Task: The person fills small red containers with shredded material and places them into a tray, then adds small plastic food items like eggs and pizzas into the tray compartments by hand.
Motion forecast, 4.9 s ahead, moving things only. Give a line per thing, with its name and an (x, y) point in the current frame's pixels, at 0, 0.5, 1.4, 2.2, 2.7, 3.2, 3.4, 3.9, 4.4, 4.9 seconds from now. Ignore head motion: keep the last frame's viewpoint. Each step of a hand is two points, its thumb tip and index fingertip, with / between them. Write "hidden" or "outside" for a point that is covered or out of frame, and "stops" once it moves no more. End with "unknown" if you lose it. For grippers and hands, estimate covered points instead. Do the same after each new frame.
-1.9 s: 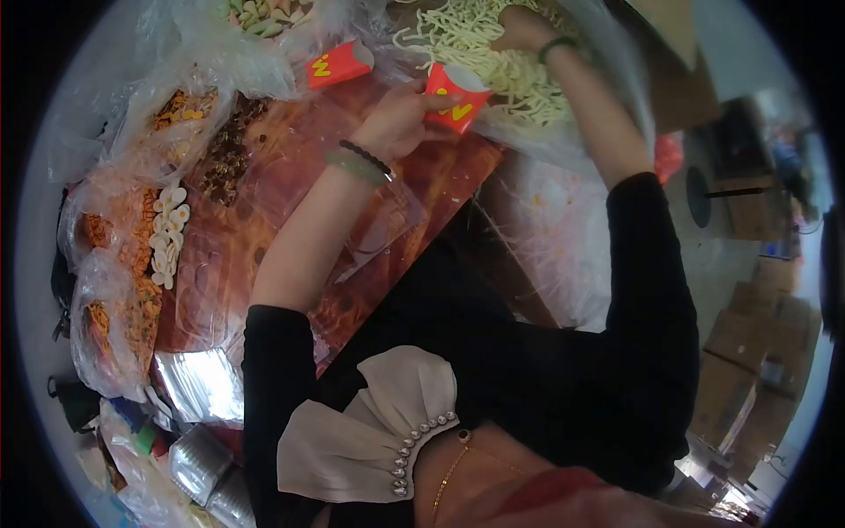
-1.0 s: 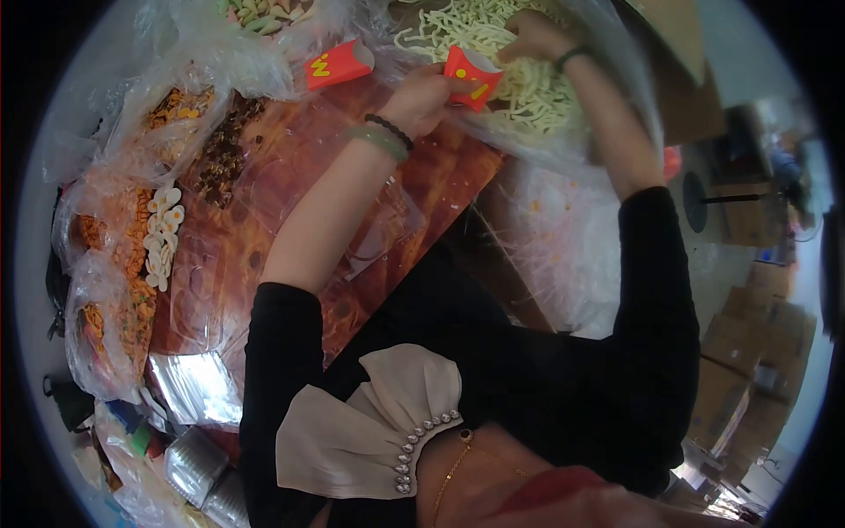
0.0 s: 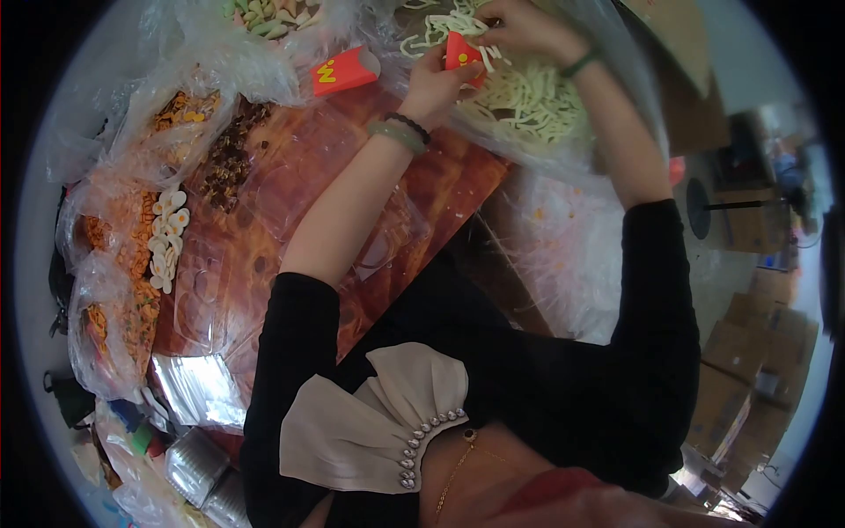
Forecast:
red fry carton with yellow logo: (462, 59) (458, 60) (452, 77) (444, 96) (410, 123) (323, 178) (286, 207) (229, 270) (219, 251) (250, 231)
bunch of pale toy fries: (467, 29) (462, 33) (448, 44) (447, 57) (419, 77) (336, 112) (312, 130) (264, 171) hidden hidden
left hand: (479, 63)/(467, 49) (470, 67)/(460, 46) (455, 74)/(451, 54) (452, 92)/(444, 68) (429, 109)/(421, 86) (363, 142)/(353, 118) (332, 154)/(326, 127) (282, 189)/(280, 161) (264, 198)/(255, 173) (291, 211)/(228, 175)

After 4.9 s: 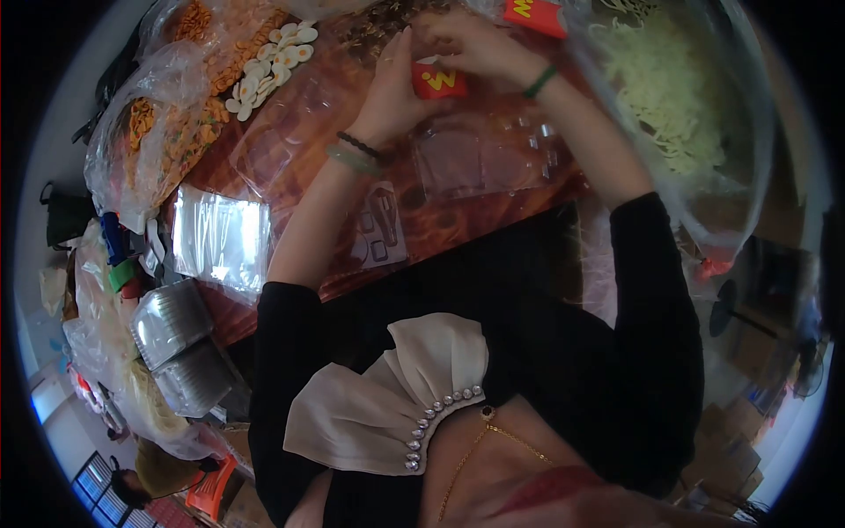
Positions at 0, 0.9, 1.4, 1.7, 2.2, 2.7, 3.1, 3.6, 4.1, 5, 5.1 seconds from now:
red fry carton with yellow logo: hidden (585, 11) (629, 51) (637, 75) (659, 105) (655, 81) (656, 80) (660, 83) (654, 78) stops
left hand: (448, 96)/(407, 28) (567, 35)/outside (624, 50)/(616, 40) (635, 81)/(626, 66) (659, 108)/(651, 99) (659, 87)/(651, 74) (660, 88)/(655, 73) (658, 86)/(657, 67) (655, 84)/(648, 59) (647, 89)/(649, 67) (645, 86)/(646, 65)
right hand: (446, 59)/(445, 46) (604, 34)/(607, 27) (654, 94)/(666, 79) (662, 98)/(672, 84) (669, 89)/(671, 75) (669, 90)/(663, 73) (661, 85)/(659, 74) (660, 76)/(655, 67) (666, 83)/(656, 77) (682, 65)/(679, 52) (681, 71)/(682, 59)

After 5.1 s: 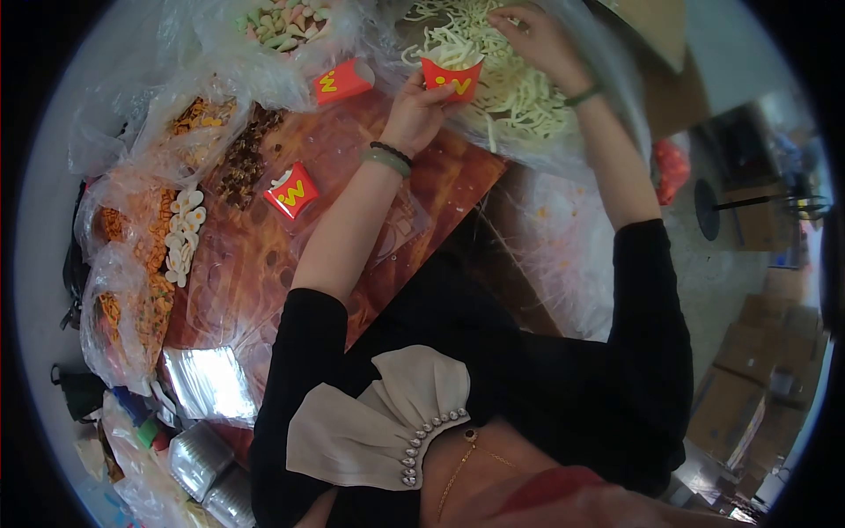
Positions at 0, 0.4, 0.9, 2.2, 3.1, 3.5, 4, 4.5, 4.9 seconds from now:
red fry carton with yellow logo: (450, 81) (431, 98) (350, 163) (285, 247) (329, 266) (334, 252) stops
red fry carton with yellow logo: hidden hidden hidden hidden hidden hidden (356, 72) (366, 63) (395, 44)
bunch of pale toy fries: (453, 55) (438, 73) (344, 117) (285, 200) (326, 232) stops
left hand: (452, 85)/(447, 61) (437, 103)/(427, 80) (360, 165)/(348, 136) (305, 240)/(290, 218) (362, 277)/(290, 250) (337, 228)/(271, 192) (367, 88)/(349, 48) (382, 82)/(366, 44) (380, 66)/(356, 32)
right hand: (479, 41)/(477, 27) (446, 84)/(438, 71) (349, 140)/(329, 129) (287, 230)/(284, 215) (322, 246)/(309, 235) (369, 106)/(367, 92) (369, 79)/(369, 76) (378, 73)/(382, 71) (420, 48)/(426, 45)

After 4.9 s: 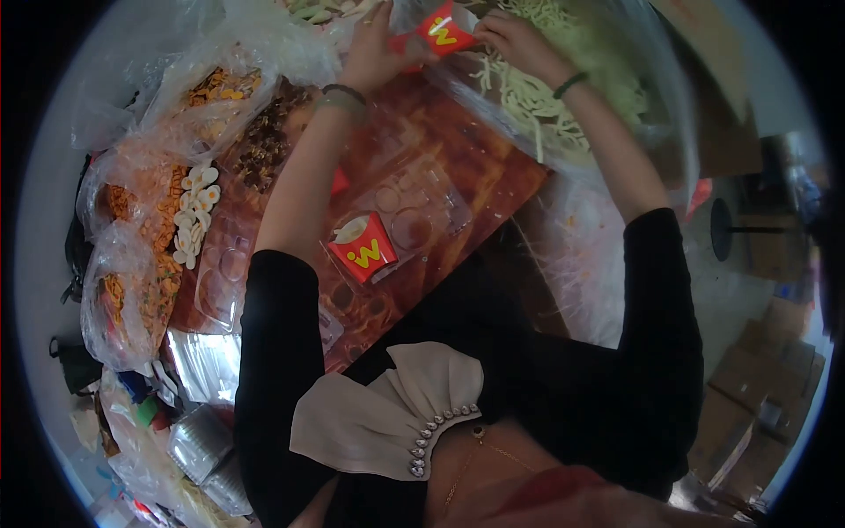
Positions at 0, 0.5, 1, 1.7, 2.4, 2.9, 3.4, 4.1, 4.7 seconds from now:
red fry carton with yellow logo: (446, 30) (466, 69) (482, 92) (495, 109) (537, 90) (523, 77) (525, 70) (522, 72) (525, 88)
left hand: (427, 52)/(403, 11) (465, 59)/(462, 52) (481, 80)/(480, 76) (496, 96)/(494, 91) (542, 84)/(536, 80) (527, 74)/(519, 62) (525, 67)/(523, 53) (520, 71)/(517, 52) (518, 81)/(523, 63)
right hand: (474, 38)/(480, 36) (538, 121)/(550, 119) (547, 101)/(550, 82) (529, 89)/(537, 73) (538, 80)/(536, 61) (542, 66)/(534, 55) (539, 52)/(530, 42) (548, 62)/(540, 52) (548, 31)/(542, 21)

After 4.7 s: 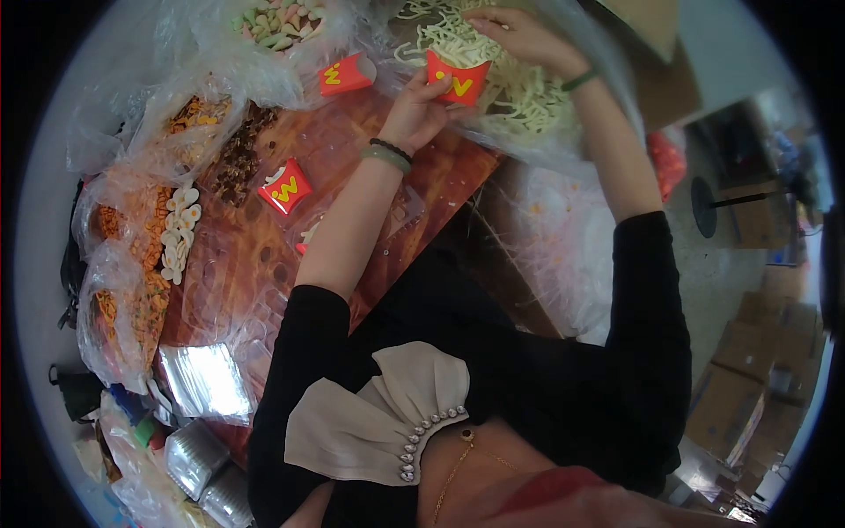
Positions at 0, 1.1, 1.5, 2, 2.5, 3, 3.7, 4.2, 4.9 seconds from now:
red fry carton with yellow logo: (457, 79) (401, 115) (329, 186) (242, 257) (199, 296) (207, 308) (203, 302) stops
bunch of pale toy fries: (459, 51) (391, 81) (299, 167) (223, 254) hidden hidden hidden hidden hidden
left hand: (447, 74)/(454, 58) (405, 115)/(397, 93) (328, 197)/(316, 169) (242, 266)/(226, 247) (198, 305)/(187, 289) (221, 315)/(168, 308) (217, 308)/(169, 299) (214, 303)/(167, 295) (352, 95)/(328, 56)
right hand: (470, 24)/(467, 17) (419, 106)/(409, 94) (310, 172)/(299, 161) (209, 259)/(202, 251) (195, 291)/(190, 284) (194, 306)/(188, 301) (194, 294)/(187, 295) (185, 276)/(175, 272) (366, 77)/(368, 73)

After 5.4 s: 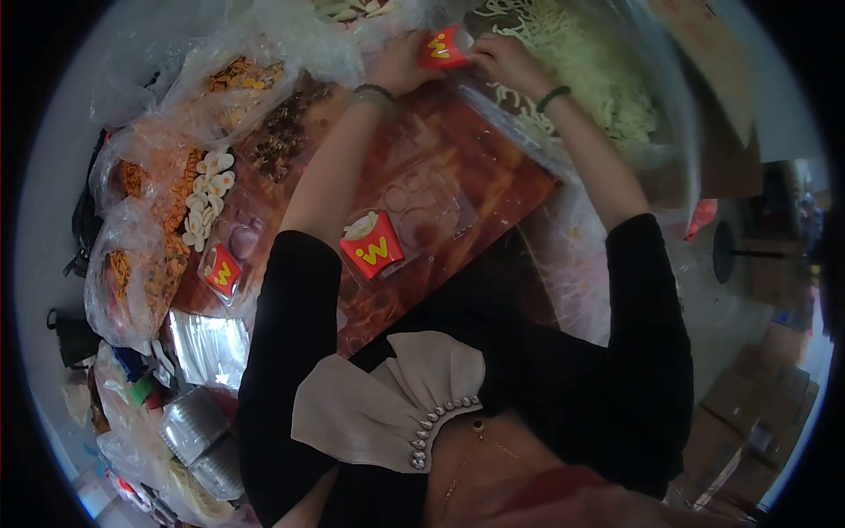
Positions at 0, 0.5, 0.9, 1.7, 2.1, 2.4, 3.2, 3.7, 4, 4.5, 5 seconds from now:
red fry carton with yellow logo: (446, 48) (469, 41) (494, 73) (524, 102) (550, 105) (538, 85) (530, 77) (522, 77) (506, 84) (503, 88) (504, 111)
bunch of pale toy fries: hidden hidden hidden hidden hidden (537, 54) (530, 48) (523, 46) (515, 57) (511, 62) (515, 83)
left hand: (446, 75)/(431, 34) (472, 46)/(467, 38) (497, 77)/(491, 66) (526, 108)/(523, 98) (553, 106)/(549, 98) (548, 89)/(538, 78) (537, 85)/(534, 66) (517, 80)/(530, 64) (505, 84)/(516, 68) (501, 93)/(511, 70) (501, 117)/(515, 87)
right hand: (471, 57)/(473, 55) (569, 78)/(583, 69) (573, 90)/(583, 70) (567, 100)/(577, 78) (565, 74)/(566, 56) (555, 70)/(548, 53) (544, 55)/(534, 50) (560, 73)/(551, 53) (580, 60)/(574, 46) (568, 64)/(561, 48) (552, 75)/(536, 64)

